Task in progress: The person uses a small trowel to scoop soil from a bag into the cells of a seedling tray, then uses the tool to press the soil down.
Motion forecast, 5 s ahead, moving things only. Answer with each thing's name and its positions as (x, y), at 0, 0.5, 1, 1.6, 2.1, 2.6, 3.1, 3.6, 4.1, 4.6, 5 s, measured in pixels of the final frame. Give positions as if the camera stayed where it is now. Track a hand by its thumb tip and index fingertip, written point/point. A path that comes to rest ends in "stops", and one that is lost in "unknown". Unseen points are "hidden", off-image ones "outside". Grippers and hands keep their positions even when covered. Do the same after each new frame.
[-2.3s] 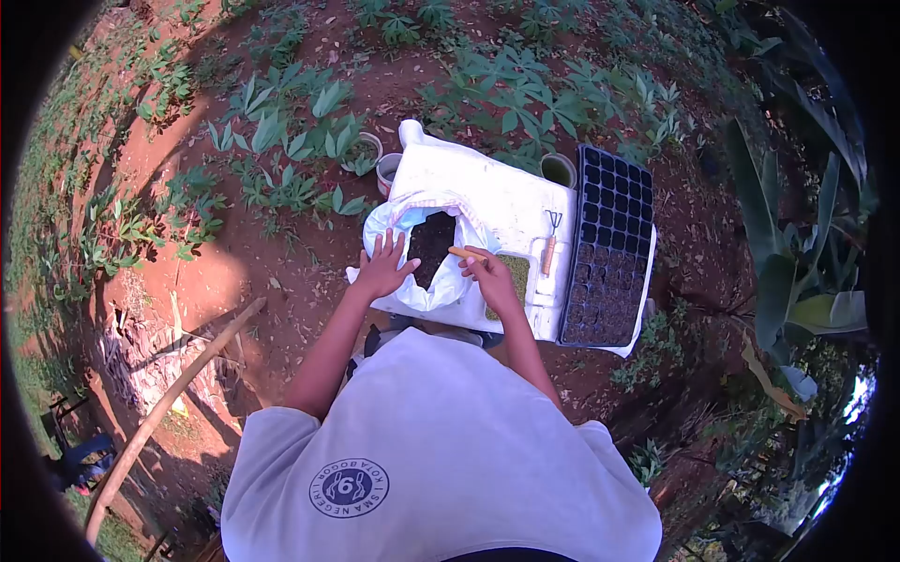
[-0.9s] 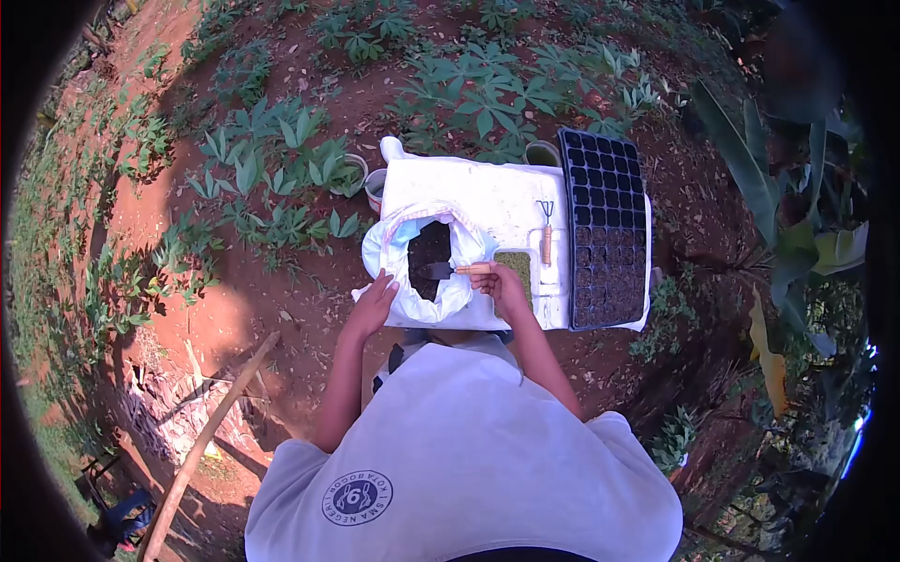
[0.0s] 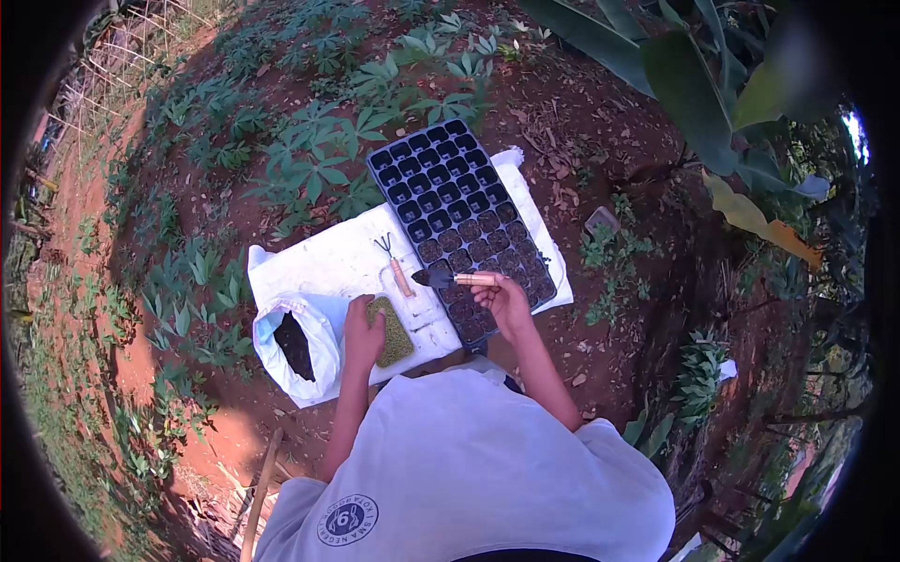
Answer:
small trowel with wooden handle: (456, 278) (540, 235) (539, 220) (538, 222) (486, 252) (351, 323) (281, 342) (281, 335) (296, 343) (303, 343) (306, 342)
left hand: (379, 313)/(369, 298) (461, 290)/(431, 270) (465, 291)/(433, 272) (464, 293)/(430, 277) (453, 307)/(430, 294) (318, 354)/(319, 343) (269, 379)/(267, 368) (284, 374)/(272, 361) (295, 379)/(278, 361) unknown
right hand: (497, 276)/(475, 277) (569, 244)/(554, 237) (547, 235)/(546, 218) (548, 238)/(544, 222) (511, 256)/(499, 244) (375, 319)/(361, 309) (295, 352)/(285, 334) (290, 345)/(284, 326) (304, 345)/(306, 335) (315, 329)/(314, 333) (321, 325)/(318, 331)

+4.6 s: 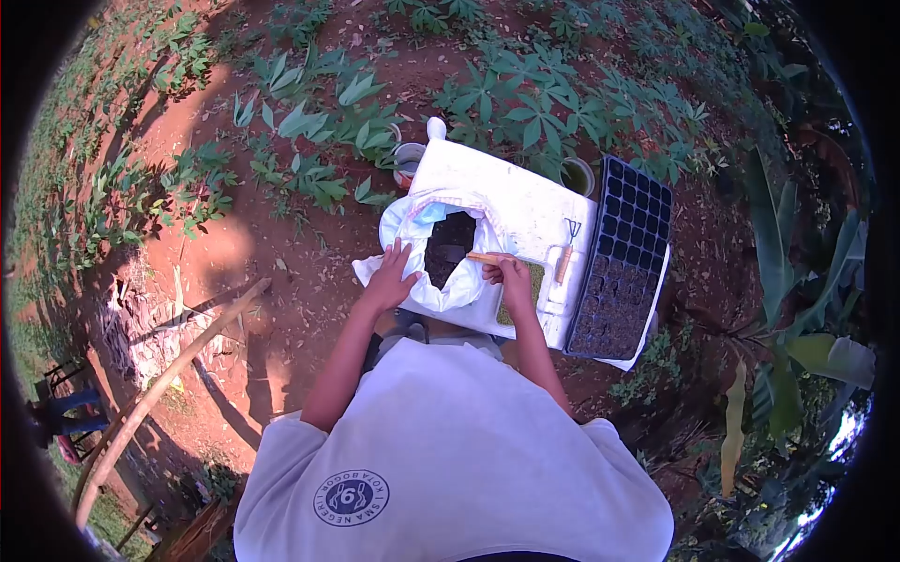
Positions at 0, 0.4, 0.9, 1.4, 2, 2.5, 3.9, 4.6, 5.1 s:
small trowel with wooden handle: (470, 256) (472, 257) (467, 256) (475, 257) (597, 288) (664, 315) (660, 305) (678, 318) (682, 314)
right hand: (501, 257)/(488, 256) (506, 257)/(492, 257) (495, 261)/(484, 255) (512, 262)/(495, 262) (625, 302)/(610, 298) (675, 332)/(668, 322) (666, 319)/(667, 308) (678, 328)/(681, 317) (679, 325)/(684, 313)

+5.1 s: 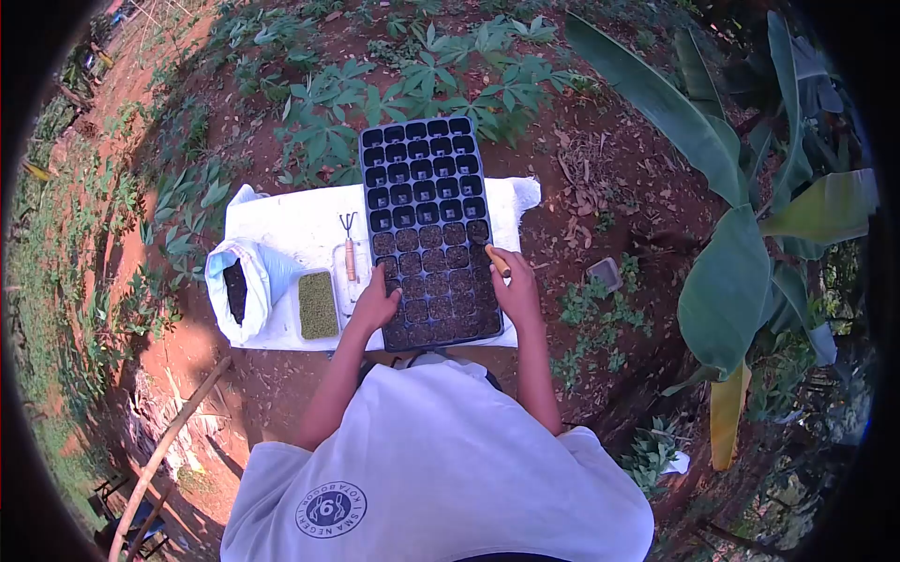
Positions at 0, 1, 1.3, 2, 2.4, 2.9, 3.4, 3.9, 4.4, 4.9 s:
small trowel with wooden handle: (492, 253) (494, 242) (491, 250) (489, 245) (495, 234) (498, 232) (498, 231) (500, 231) (459, 261) (498, 241)
left hand: (399, 290)/(380, 264) (399, 293)/(380, 265) (398, 292)/(379, 264) (397, 293)/(377, 265) (397, 293)/(376, 264) (398, 293)/(377, 265) (398, 294)/(378, 266) (398, 293)/(376, 264) (376, 297)/(361, 272) (395, 298)/(376, 269)
right hand: (496, 269)/(496, 249) (497, 258)/(497, 238) (494, 266)/(494, 246) (493, 258)/(492, 241) (501, 245)/(502, 232) (505, 237)/(507, 231) (505, 238)/(509, 230) (508, 239)/(511, 230) (471, 276)/(473, 262) (505, 251)/(510, 241)

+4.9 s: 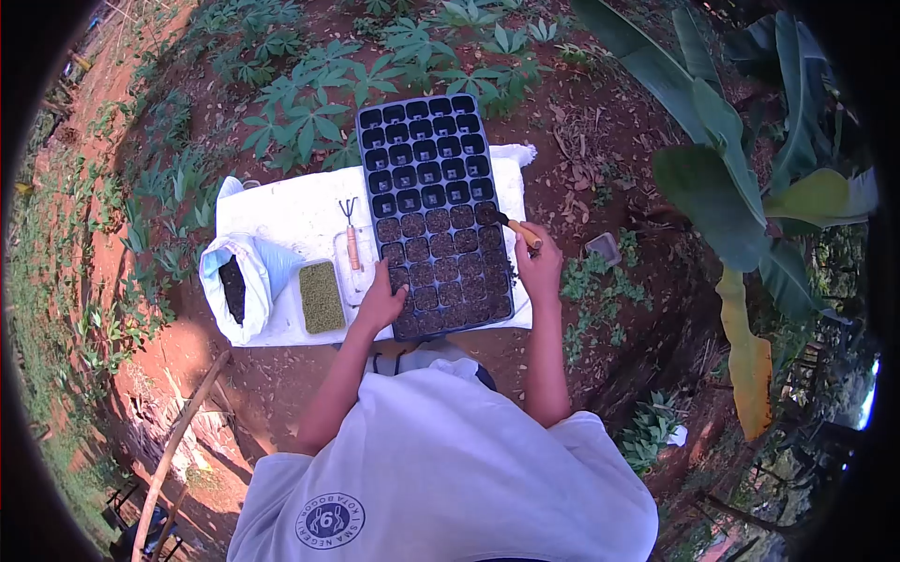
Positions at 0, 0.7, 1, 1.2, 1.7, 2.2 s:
right hand: (521, 237)/(525, 226) (523, 221)/(527, 214) stops

